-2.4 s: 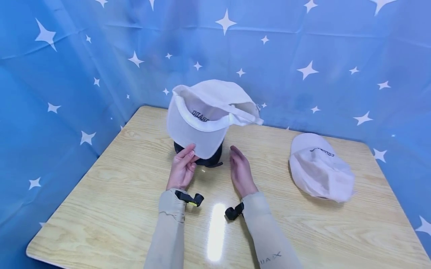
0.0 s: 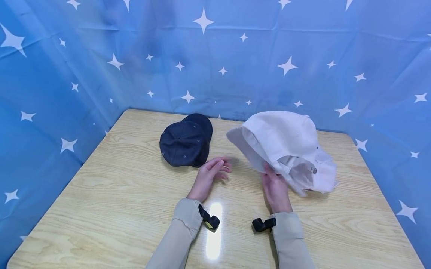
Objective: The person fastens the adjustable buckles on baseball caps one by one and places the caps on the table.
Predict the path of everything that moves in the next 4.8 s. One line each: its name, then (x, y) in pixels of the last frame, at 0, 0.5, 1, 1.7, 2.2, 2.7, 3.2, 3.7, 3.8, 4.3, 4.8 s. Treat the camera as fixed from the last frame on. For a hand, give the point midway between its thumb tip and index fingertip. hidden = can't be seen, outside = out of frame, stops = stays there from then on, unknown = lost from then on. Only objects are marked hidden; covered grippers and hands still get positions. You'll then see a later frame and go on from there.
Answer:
white baseball cap: (277, 146) (256, 151) (240, 174) (238, 165) (231, 161) (238, 155) (241, 152) (242, 156) (242, 155) (238, 149) (235, 152)
left hand: (230, 161) (228, 159) (231, 170) (226, 162) (223, 158) (217, 156) (233, 167) (246, 192) (245, 193) (230, 172) (248, 196)
right hand: (273, 160) (265, 163) (265, 161) (269, 172) (257, 174) (275, 163) (263, 169) (263, 172) (263, 172) (266, 172) (259, 174)

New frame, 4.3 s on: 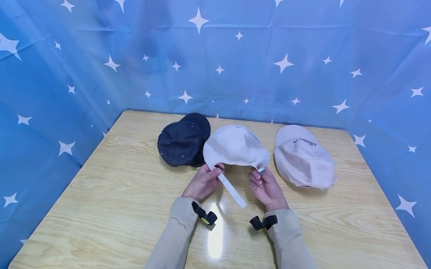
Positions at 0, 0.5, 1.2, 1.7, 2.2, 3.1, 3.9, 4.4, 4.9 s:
left hand: (227, 170) (247, 194) (243, 189) (243, 171) (225, 160) (222, 154) (225, 155) (228, 157) (229, 159)
right hand: (264, 170) (257, 172) (261, 171) (268, 170) (259, 165) (250, 167) stops

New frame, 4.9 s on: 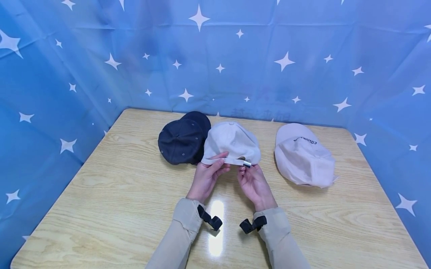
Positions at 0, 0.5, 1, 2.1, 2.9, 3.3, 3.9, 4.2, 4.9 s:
left hand: (229, 158) (230, 158) (231, 160) (235, 163) (234, 165) (235, 165) stops

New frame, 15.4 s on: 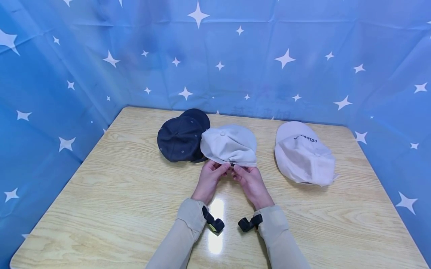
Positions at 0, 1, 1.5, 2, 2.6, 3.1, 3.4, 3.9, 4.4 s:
white baseball cap: (229, 145) (228, 145) (229, 145) (233, 145) (237, 152) (240, 152) (240, 151) (241, 149) (240, 147)
left hand: (234, 162) (228, 161) (218, 153) (214, 151) (221, 151) (220, 151) (221, 151) (226, 152) (230, 154)
right hand: (241, 165) (248, 161) (260, 154) (267, 153) (270, 155) (273, 152) (276, 150) (271, 149) (269, 145)

